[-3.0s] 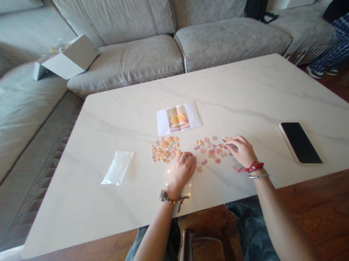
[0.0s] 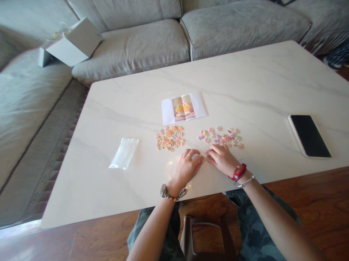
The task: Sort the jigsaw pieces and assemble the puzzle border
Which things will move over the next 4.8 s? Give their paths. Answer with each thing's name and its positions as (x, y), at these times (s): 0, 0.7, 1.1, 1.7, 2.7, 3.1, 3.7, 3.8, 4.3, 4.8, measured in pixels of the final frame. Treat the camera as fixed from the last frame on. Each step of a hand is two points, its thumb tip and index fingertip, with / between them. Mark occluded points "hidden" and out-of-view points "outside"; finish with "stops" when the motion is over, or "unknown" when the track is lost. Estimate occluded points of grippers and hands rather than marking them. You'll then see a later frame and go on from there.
right hand: (207, 159)/(208, 158) (215, 153)/(209, 151) (213, 151)/(212, 151) (238, 144)/(236, 143) (243, 146)/(244, 148) (244, 145)/(245, 149) (244, 140)/(240, 136) (242, 140)/(239, 138) (243, 141)/(243, 141) (236, 134)/(234, 132)

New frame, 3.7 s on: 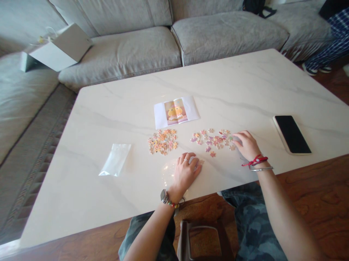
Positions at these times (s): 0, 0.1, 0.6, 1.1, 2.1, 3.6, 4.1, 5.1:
left hand: (200, 165)/(199, 162) (200, 164)/(199, 163) (200, 165)/(199, 163) (199, 161)/(198, 157) (195, 155)/(196, 152) (191, 153)/(193, 151) (188, 154)/(190, 152) (193, 159)/(195, 157)
right hand: (234, 141)/(230, 137) (233, 141)/(230, 139) (234, 142)/(233, 142) (227, 136)/(225, 134) (224, 138)/(221, 137) (221, 134)/(219, 132) (235, 147)/(234, 145) (233, 149)/(232, 147)

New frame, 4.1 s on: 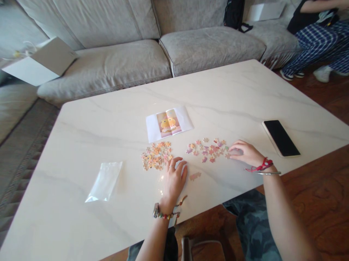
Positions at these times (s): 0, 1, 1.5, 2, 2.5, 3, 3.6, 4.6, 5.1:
left hand: (185, 167)/(187, 165) (191, 172)/(192, 169) (190, 170)/(192, 167) (189, 170)/(191, 168) (189, 170)/(191, 168) (188, 170)/(190, 168) (185, 170)/(188, 167) (187, 167)/(189, 165) (194, 155)/(194, 147)
right hand: (231, 155)/(230, 153) (229, 157)/(229, 155) (222, 154)/(222, 151) (224, 154)/(223, 151) (224, 154)/(222, 151) (216, 151)/(214, 152) (221, 155)/(219, 154) (196, 147)/(197, 147) (197, 147)/(197, 146)

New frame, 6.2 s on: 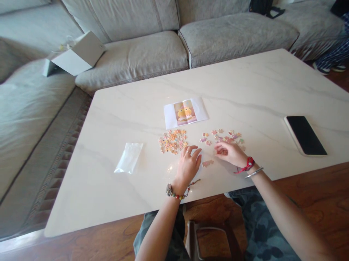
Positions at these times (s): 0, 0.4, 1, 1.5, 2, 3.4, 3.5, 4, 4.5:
mauve jigsaw piece: (216, 149) (216, 156) (226, 154) (230, 156) (230, 156) (214, 156) (214, 156) (214, 156) (231, 156)
left hand: (200, 156)/(202, 151) (208, 170)/(213, 165) (205, 169)/(210, 163) (202, 163)/(208, 158) (200, 161)/(204, 156) (203, 165)/(209, 159) (203, 165)/(209, 160) (203, 165)/(208, 159) (200, 162)/(205, 157)
right hand: (217, 155)/(215, 151) (221, 159)/(214, 156) (230, 153)/(225, 154) (250, 141)/(247, 141) (244, 150)/(244, 149) (217, 161)/(211, 153) (217, 159)/(211, 154) (219, 158)/(213, 154) (245, 150)/(242, 148)

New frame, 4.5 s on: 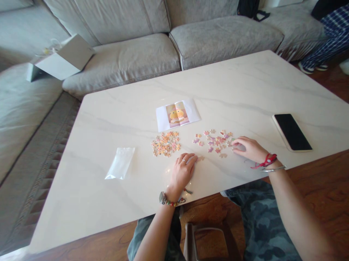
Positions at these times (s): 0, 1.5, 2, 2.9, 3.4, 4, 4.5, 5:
pinkish-beige jigsaw piece: hidden hidden hidden (215, 133) (209, 155) (207, 156) (226, 141) (236, 150)
right hand: (236, 149)/(233, 147) (226, 141)/(224, 141) (225, 147)/(225, 148) (214, 135)/(215, 134) (213, 155)/(208, 156) (212, 158)/(205, 155) (228, 145)/(225, 143) (242, 142)/(240, 143)

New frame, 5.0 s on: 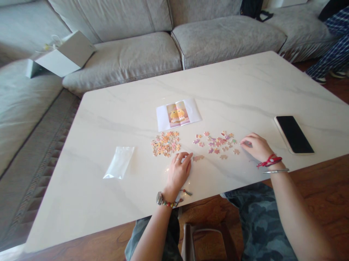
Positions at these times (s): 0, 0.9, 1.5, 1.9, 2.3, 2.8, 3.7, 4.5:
pale pink jigsaw piece: hidden hidden (229, 135) (235, 134) (208, 153) (207, 160) (223, 156) hidden
left hand: (190, 161)/(194, 155) (192, 155)/(196, 149) (194, 153)/(197, 147) (192, 154)/(195, 150) (198, 165)/(202, 159) (200, 168)/(203, 162) (199, 169)/(203, 162) (193, 161)/(195, 154)
right hand: (243, 144)/(241, 145) (242, 138)/(239, 138) (233, 137)/(232, 134) (236, 135)/(235, 132) (208, 155)/(207, 154) (206, 156)/(204, 158) (227, 157)/(224, 153) (235, 140)/(233, 137)

